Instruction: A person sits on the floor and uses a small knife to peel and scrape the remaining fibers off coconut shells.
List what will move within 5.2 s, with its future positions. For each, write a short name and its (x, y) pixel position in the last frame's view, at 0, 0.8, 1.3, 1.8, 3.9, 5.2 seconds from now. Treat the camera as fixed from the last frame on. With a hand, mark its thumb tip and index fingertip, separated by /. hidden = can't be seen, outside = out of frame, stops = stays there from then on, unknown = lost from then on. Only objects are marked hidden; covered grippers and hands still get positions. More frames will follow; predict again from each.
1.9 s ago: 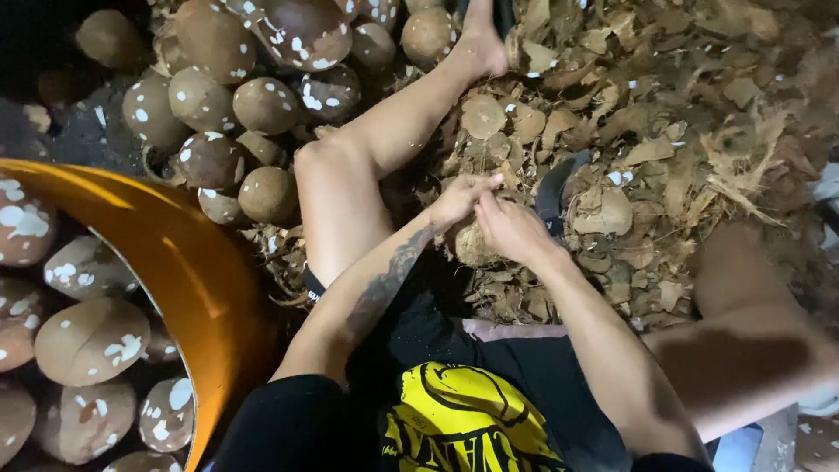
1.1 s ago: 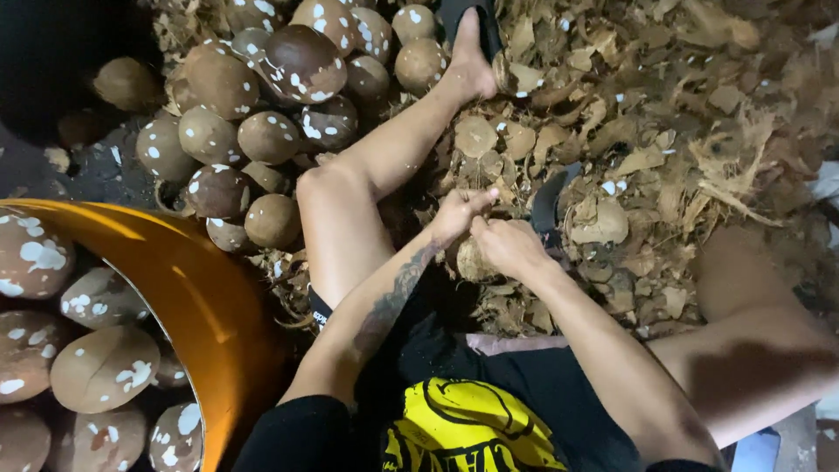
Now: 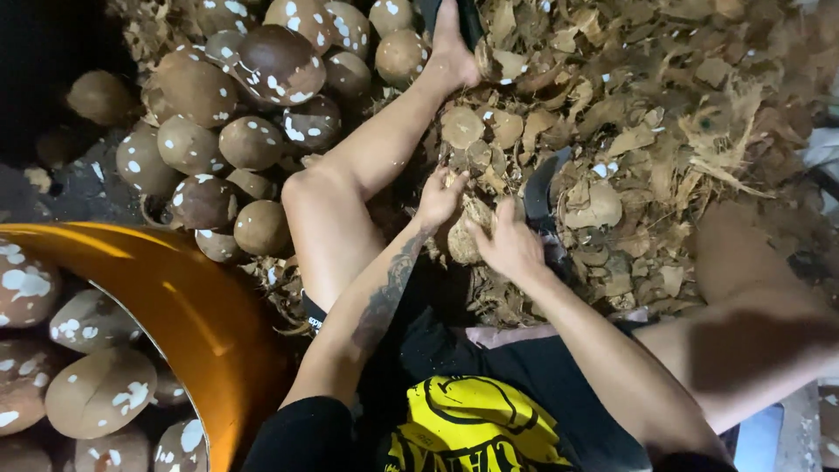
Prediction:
left hand: (470, 179)/(463, 191) (477, 181)/(456, 179) (453, 169)/(447, 180) (463, 183)/(439, 183) (456, 178)/(439, 176) (478, 183)/(470, 198)
right hand: (467, 224)/(495, 214) (462, 239)/(491, 218) (500, 304)/(497, 306) (483, 244)/(492, 244) (656, 196)/(663, 200) (488, 199)/(488, 201)

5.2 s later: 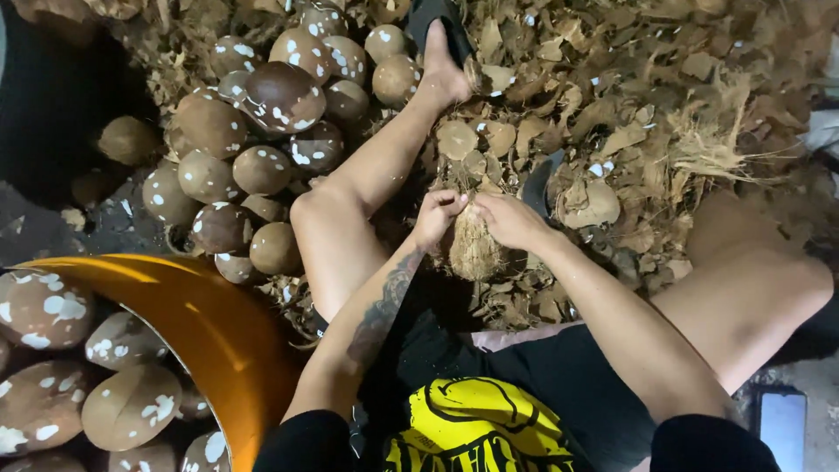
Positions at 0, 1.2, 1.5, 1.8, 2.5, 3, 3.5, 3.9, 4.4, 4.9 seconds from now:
fibrous tan coconut: (475, 245) (489, 218) (491, 218) (492, 232) (480, 242) (484, 256) (480, 249) (487, 257) stops
left hand: (470, 198)/(464, 213) (514, 261)/(467, 199) (508, 247)/(477, 196) (502, 211)/(492, 195) (482, 208)/(465, 207) (491, 213)/(480, 222) (461, 199)/(458, 215) (488, 216)/(479, 208) (488, 222)/(478, 208) (497, 230)/(479, 219)
right hand: (479, 213)/(480, 215) (502, 178)/(503, 186) (511, 178)/(510, 192) (510, 179)/(506, 194) (484, 192)/(480, 196) (496, 189)/(489, 200) (473, 188)/(468, 196) (479, 190)/(472, 199) stops

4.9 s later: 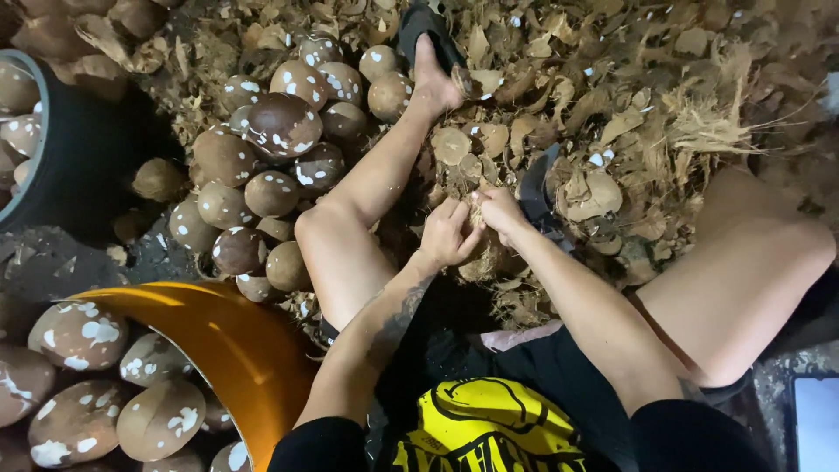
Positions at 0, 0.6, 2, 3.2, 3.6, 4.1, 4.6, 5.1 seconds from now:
fibrous tan coconut: (481, 257) (476, 256) (480, 247) (475, 250) (474, 246) (470, 247) (476, 250) (474, 231)
left hand: (485, 228)/(467, 219) (484, 228)/(472, 212) (543, 191)/(533, 162) (481, 209)/(477, 193) (482, 228)/(465, 218) (468, 230)/(460, 222) (460, 231)/(469, 211) (479, 272)/(473, 212)
right hand: (470, 193)/(468, 202) (501, 192)/(498, 201) (620, 163)/(621, 147) (639, 148)/(646, 130) (522, 205)/(518, 191) (512, 209)/(522, 210) (457, 237)/(480, 219) (464, 220)/(478, 220)

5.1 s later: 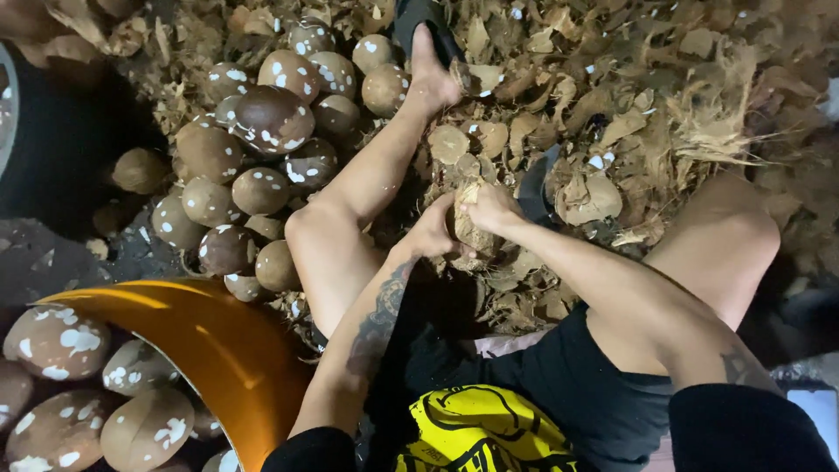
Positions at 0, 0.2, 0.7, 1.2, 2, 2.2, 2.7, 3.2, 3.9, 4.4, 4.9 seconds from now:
fibrous tan coconut: (476, 224) (478, 227) (483, 219) (486, 219) (477, 246) (480, 241) (498, 226) (483, 226) (486, 232) (485, 214) (481, 221)
tuft of coconut fibers: hidden hidden (619, 136) (705, 122) hidden hidden hidden hidden hidden hidden hidden
tuft of coconut fibers: hidden hidden hidden hidden hidden hidden (520, 197) (704, 119) hidden hidden hidden
left hand: (481, 265)/(476, 205) (483, 265)/(478, 202) (484, 261)/(483, 190) (493, 251)/(468, 188) (470, 233)/(481, 209) (481, 241)/(487, 205) (508, 260)/(501, 195) (487, 247)/(477, 200) (490, 243)/(486, 197) (504, 243)/(473, 189) (490, 252)/(476, 193)
right hand: (465, 213)/(479, 213) (480, 210)/(487, 217) (607, 156)/(612, 160) (698, 143)/(749, 113) (503, 204)/(494, 199) (495, 202)/(498, 202) (521, 177)/(514, 184) (719, 130)/(725, 111) (500, 191)/(510, 175) (490, 168)/(500, 164) (500, 173)/(504, 172)

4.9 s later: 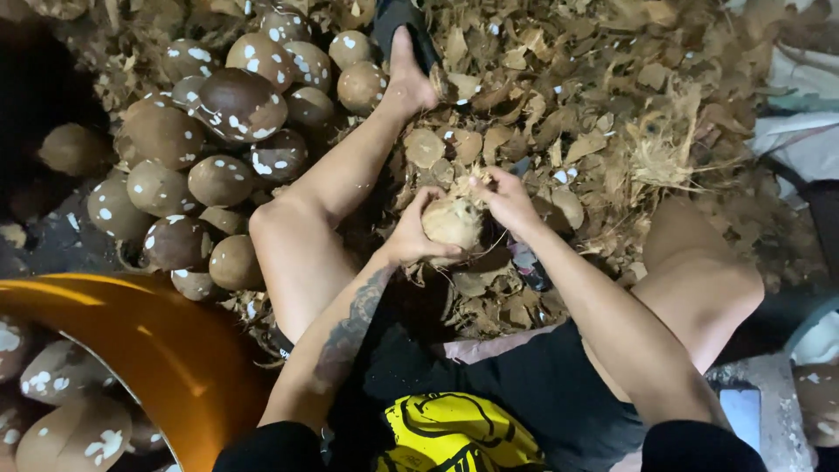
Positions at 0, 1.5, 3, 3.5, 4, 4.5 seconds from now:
fibrous tan coconut: (452, 226) (468, 243) (463, 248) (465, 244) (467, 248) (456, 240)
left hand: (461, 257)/(449, 197) (462, 210)/(450, 207) (451, 198)/(450, 186) (446, 191)/(457, 198) (422, 194)/(436, 211) (414, 177)/(423, 184)
right hand: (473, 180)/(476, 178) (457, 198)/(454, 197) (452, 197)/(453, 205) (463, 183)/(457, 194) (462, 191)/(462, 194) (467, 183)/(461, 191)

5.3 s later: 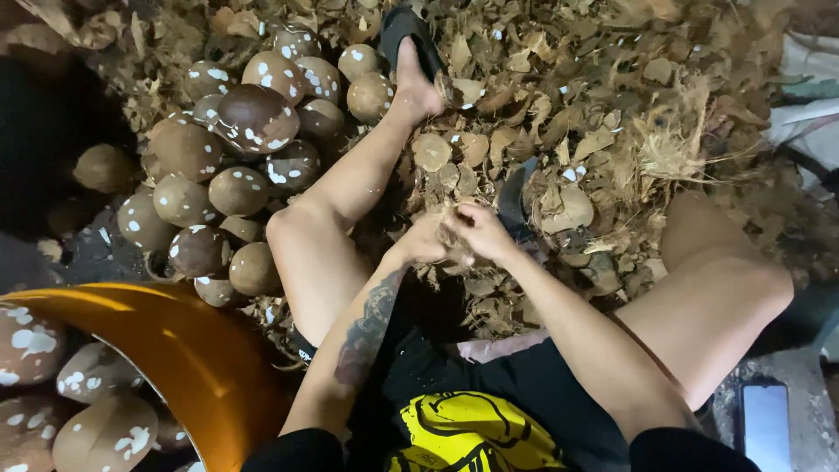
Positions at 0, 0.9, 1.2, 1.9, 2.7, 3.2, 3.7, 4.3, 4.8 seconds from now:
fibrous tan coconut: (455, 237) (451, 230) (457, 224) (457, 218) (464, 220) (416, 210) (458, 217) (418, 218) (422, 213)
tuft of coconut fibers: hidden (449, 184) (489, 148) (519, 128) (618, 74) (692, 115) hidden hidden hidden
left hand: (466, 261)/(466, 223) (443, 219)/(442, 197) (438, 197)/(446, 194) (423, 196)/(440, 190) (424, 222)/(432, 210) (379, 209)/(401, 190) (440, 214)/(454, 189) (437, 247)/(422, 188) (454, 237)/(430, 200)
right hand: (447, 221)/(454, 216) (461, 193)/(454, 195) (493, 159)/(493, 160) (521, 151)/(523, 155) (620, 111)/(621, 107) (679, 163)/(705, 156) (450, 237)/(470, 178) (425, 222)/(428, 179) (427, 203)/(429, 187)

